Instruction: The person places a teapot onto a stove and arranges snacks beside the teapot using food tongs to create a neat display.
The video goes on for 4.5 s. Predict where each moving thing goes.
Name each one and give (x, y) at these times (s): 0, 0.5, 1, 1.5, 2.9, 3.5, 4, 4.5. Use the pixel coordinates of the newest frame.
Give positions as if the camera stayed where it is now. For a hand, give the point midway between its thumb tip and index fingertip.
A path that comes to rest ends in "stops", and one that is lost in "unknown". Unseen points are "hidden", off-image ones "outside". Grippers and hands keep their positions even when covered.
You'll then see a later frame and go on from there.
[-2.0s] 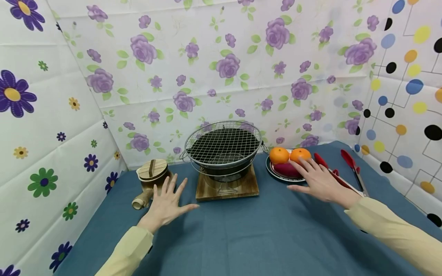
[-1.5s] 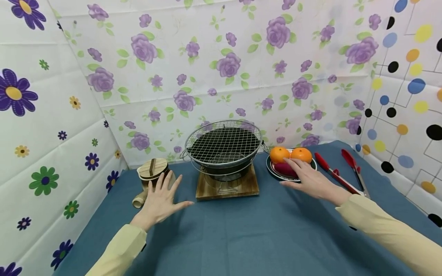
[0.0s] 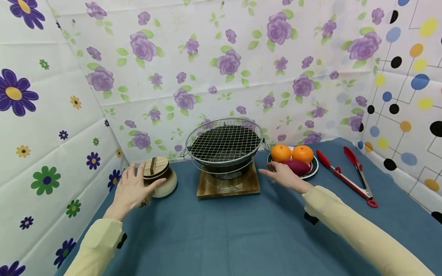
left hand: (153, 169) (147, 173) (146, 178) (149, 181) (151, 191) stops
right hand: (259, 167) (257, 168) (255, 170) (254, 173) (252, 179) stops

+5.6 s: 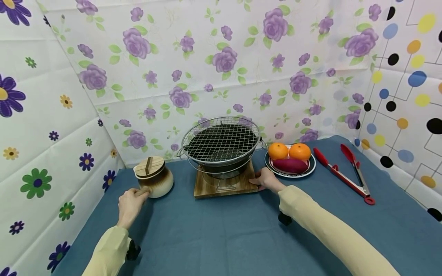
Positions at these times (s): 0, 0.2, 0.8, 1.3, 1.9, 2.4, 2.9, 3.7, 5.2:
ceramic teapot with wooden lid: (154, 177) (154, 177) (152, 173) (149, 163) (150, 150) (151, 136) (159, 125) (176, 119) (198, 117)
left hand: (145, 193) (145, 193) (141, 188) (138, 179) (138, 164) (139, 151) (146, 141) (162, 134) (183, 130)

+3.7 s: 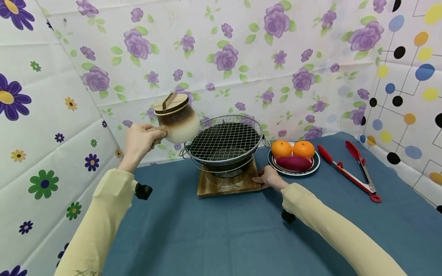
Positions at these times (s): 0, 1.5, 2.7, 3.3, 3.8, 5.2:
ceramic teapot with wooden lid: (178, 119) (199, 117) (208, 118) stops
left hand: (163, 134) (185, 130) (193, 131) stops

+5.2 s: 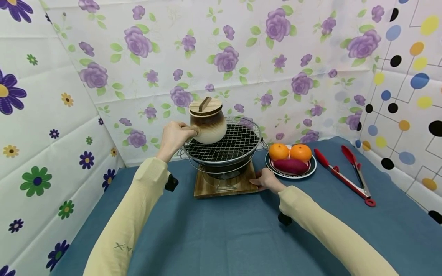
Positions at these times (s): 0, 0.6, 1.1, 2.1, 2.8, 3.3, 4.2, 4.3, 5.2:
left hand: (191, 134) (193, 134) (193, 129) (181, 126) (170, 131) (169, 136) (172, 150) (172, 152) (183, 164)

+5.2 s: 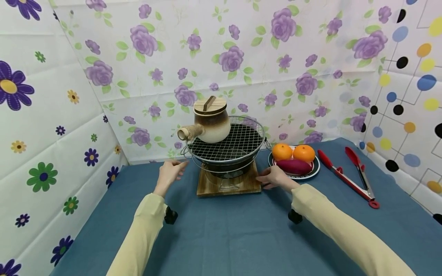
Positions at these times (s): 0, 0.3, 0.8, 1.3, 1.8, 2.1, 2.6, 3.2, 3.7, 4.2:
left hand: (186, 162) (189, 166) (196, 172) (200, 175) (201, 176) (202, 181) stops
right hand: (255, 176) (258, 174) (267, 171) (279, 167) (298, 162) (307, 161) (316, 160) (337, 160) (346, 175) (345, 177)

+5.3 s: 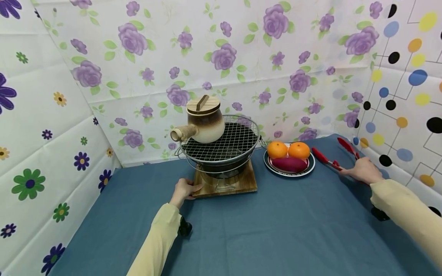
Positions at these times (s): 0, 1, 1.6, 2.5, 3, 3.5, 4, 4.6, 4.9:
red and steel food tongs: (348, 164) (350, 154) (344, 154) (338, 153) (335, 155) (333, 155) (331, 155) stops
right hand: (341, 172) (344, 162) (338, 153) (332, 157) (330, 157) (328, 157) (326, 160) stops

